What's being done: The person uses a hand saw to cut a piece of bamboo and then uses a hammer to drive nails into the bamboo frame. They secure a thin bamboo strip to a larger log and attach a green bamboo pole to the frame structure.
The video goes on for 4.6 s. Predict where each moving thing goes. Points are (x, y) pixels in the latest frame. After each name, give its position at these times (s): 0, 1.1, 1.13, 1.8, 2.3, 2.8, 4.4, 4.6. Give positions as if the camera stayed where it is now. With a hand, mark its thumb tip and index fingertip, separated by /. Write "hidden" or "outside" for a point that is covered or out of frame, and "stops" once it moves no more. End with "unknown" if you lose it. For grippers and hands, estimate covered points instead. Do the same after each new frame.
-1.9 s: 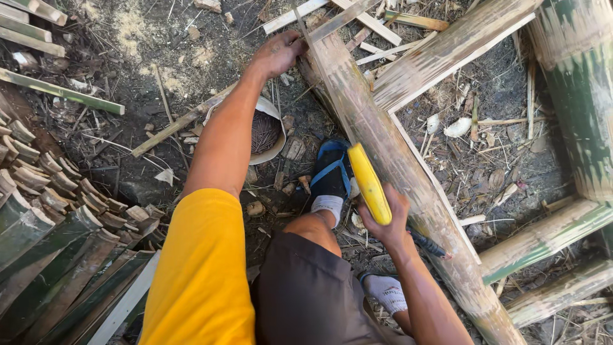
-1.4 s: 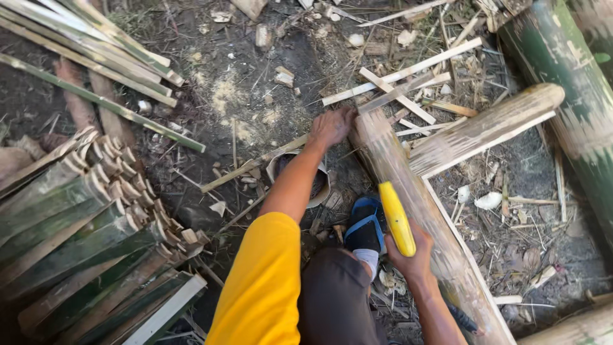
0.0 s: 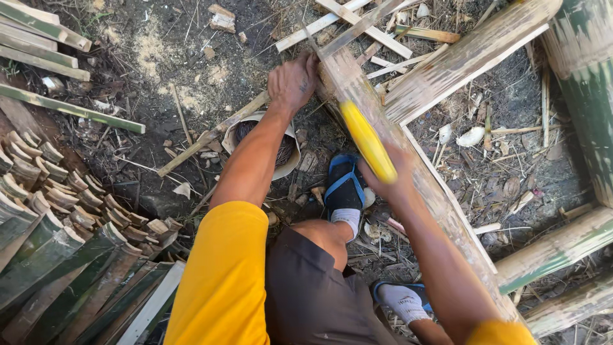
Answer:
hand saw with yellow handle: (341, 98) (342, 101) (336, 89) (357, 124) (354, 139) (360, 163) (396, 137) (397, 143)
long thin bamboo strip: (239, 115) (242, 117) (241, 116) (241, 118) (236, 120) (236, 118) (209, 58) (161, 5)
short bamboo strip offcut: (358, 28) (357, 33) (355, 32) (387, 43) stops
left hand: (312, 54)/(311, 60) (309, 55)/(308, 59) (308, 55)/(308, 61) (302, 55)/(303, 56) (306, 62)/(306, 62) (304, 64)/(301, 72) (215, 30)/(206, 16) outside
right hand: (362, 161)/(373, 158) (363, 161)/(369, 157) (360, 155)/(367, 151) (376, 180)/(382, 178) (375, 198)/(380, 195) (377, 218)/(379, 213) (402, 204)/(407, 200) (402, 212)/(408, 208)

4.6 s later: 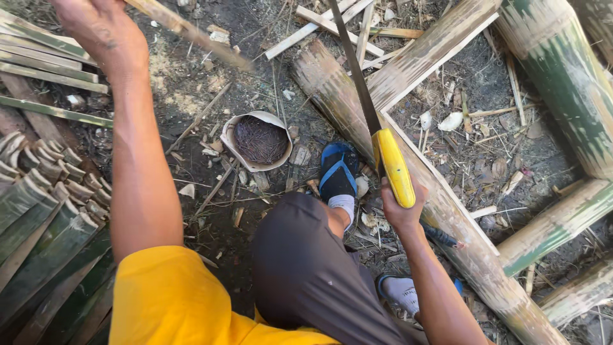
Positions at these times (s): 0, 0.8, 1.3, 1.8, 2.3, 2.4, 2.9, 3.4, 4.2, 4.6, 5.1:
hand saw with yellow handle: (371, 117) (344, 132) (348, 142) (335, 125) (340, 126) (348, 140) (396, 91) (427, 67) (472, 35) stops
claw hammer with pink and black handle: (431, 233) (431, 233) (431, 233) (431, 233) (431, 233) (431, 233) (431, 233) (431, 233) (409, 219) (426, 212) (437, 222)
long thin bamboo strip: (158, 13) (235, 104) (229, 98) (227, 96) (228, 95) (224, 94) (247, 85) (357, 94) (406, 137) stops
left hand: outside (215, 103)/(211, 95) (298, 48)/(296, 62) (292, 49)/(291, 61) (295, 47)/(292, 57) (295, 48)/(292, 57) (274, 80)/(265, 55) (362, 130)/(391, 132) (333, 126)/(330, 120) (274, 131)/(273, 130) (270, 136)/(271, 132)
right hand: (384, 180)/(389, 176) (360, 188)/(364, 183) (368, 202)/(369, 193) (354, 180)/(356, 172) (356, 176)/(359, 171) (364, 194)/(365, 186) (399, 143)/(408, 133) unknown

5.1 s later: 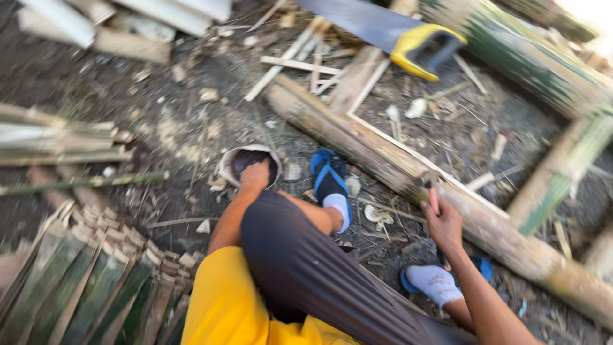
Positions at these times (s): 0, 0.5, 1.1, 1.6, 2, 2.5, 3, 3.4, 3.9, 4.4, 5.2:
claw hammer with pink and black handle: (434, 199) (444, 182) (437, 171) (466, 180) (477, 190) (459, 188) (447, 182) (437, 188) (413, 162) (435, 177) (463, 188)
long thin bamboo strip: (359, 134) (359, 134) (359, 134) (364, 122) (363, 118) (364, 118) (361, 116) (374, 131) (380, 151) stops
left hand: (264, 173)/(265, 170) (258, 179)/(256, 177) (393, 147)/(396, 146) (421, 162)/(423, 160) (420, 163)/(424, 159) (420, 163)/(426, 159) (401, 159)/(409, 148) (399, 162)/(408, 149) (250, 176)/(245, 170) (254, 180)/(249, 178) (324, 112)/(337, 100)
right hand: (425, 203)/(431, 210) (428, 185)/(437, 177) (421, 177)/(428, 169) (457, 197)/(461, 188) (469, 210)/(480, 197) (457, 204)/(466, 194) (442, 204)/(451, 203) (432, 206)/(440, 203) (409, 179)/(419, 169) (429, 189)/(433, 183) (451, 207)/(455, 201)

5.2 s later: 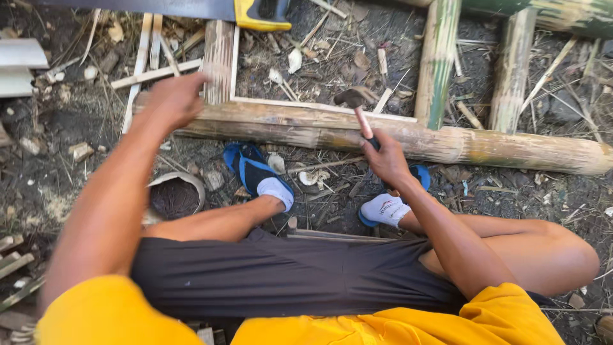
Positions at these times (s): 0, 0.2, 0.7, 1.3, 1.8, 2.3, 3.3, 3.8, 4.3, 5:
claw hammer with pink and black handle: (363, 122) (376, 131) (376, 143) (363, 135) (361, 141) (364, 142) (367, 136) (354, 140) (343, 131) (363, 125)
long thin bamboo strip: (263, 119) (263, 119) (282, 119) (282, 119) (282, 121) (282, 118) (287, 118) (286, 120) (284, 122) (339, 127)
left hand: (199, 104)/(208, 85) (298, 101)/(305, 99) (320, 124)/(321, 116) (319, 125)/(319, 114) (319, 121)/(323, 115) (321, 115)/(322, 107) (329, 123)/(331, 121) (328, 127)/(330, 122) (316, 122)/(320, 113) (194, 200)/(193, 206)
right hand: (362, 144)/(366, 136) (372, 150)/(373, 146) (375, 157)/(377, 153) (367, 150)/(368, 143) (365, 155)/(369, 154) (366, 156)/(370, 156) (366, 151)/(371, 144) (361, 153)/(366, 150) (343, 148)/(351, 139) (364, 138)/(366, 128)

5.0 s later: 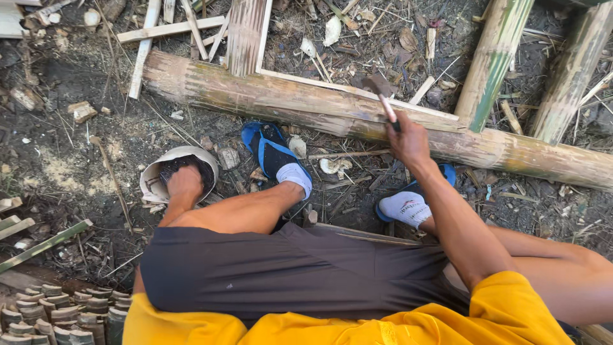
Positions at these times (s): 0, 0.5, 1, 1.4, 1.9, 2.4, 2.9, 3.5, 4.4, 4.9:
claw hammer with pink and black handle: (388, 108) (432, 110) (401, 136) (394, 131) (394, 133) (402, 133) (402, 136) (389, 134) (417, 138) (388, 132)
long thin bamboo strip: (354, 113) (354, 113) (354, 113) (354, 113) (354, 113) (354, 113) (371, 110) (370, 111) (366, 111) (364, 113)
left hand: (195, 172)/(194, 178) (180, 142)/(184, 140) (198, 177)/(193, 174) (200, 171)/(200, 170) (180, 173)/(181, 168) (332, 92)/(336, 89) (351, 101)/(356, 94) (350, 109)/(351, 99) (348, 109)/(348, 97) (348, 107)/(353, 100)
right hand: (387, 124)/(391, 112) (421, 128)/(427, 118) (395, 152)/(399, 145) (388, 149)/(392, 143) (390, 152)/(391, 143) (396, 152)/(397, 143) (395, 154)/(397, 146) (393, 151)/(395, 140) (407, 153)/(409, 142) (389, 151)/(397, 149)

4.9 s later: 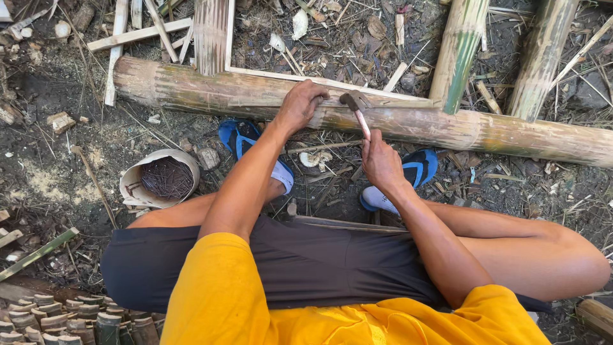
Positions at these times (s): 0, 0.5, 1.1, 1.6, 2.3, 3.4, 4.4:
claw hammer with pink and black handle: (362, 123) (368, 119) (374, 122) (361, 114) (379, 119) (350, 128) (347, 123)
long thin bamboo strip: (335, 104) (341, 100) (338, 98) (338, 103) (341, 98) (393, 101) (401, 102)
left hand: (321, 99)/(326, 92) (332, 99)/(334, 93) (333, 101)/(335, 95) (332, 100)/(333, 94) (287, 107)/(292, 91) (182, 173)/(179, 174) (308, 94)/(310, 89)
right hand: (365, 141)/(373, 139) (370, 138)/(374, 132) (368, 136)/(376, 125) (364, 135)/(372, 129) (375, 140)/(381, 136) (352, 144)/(357, 139) (348, 139)/(355, 136)

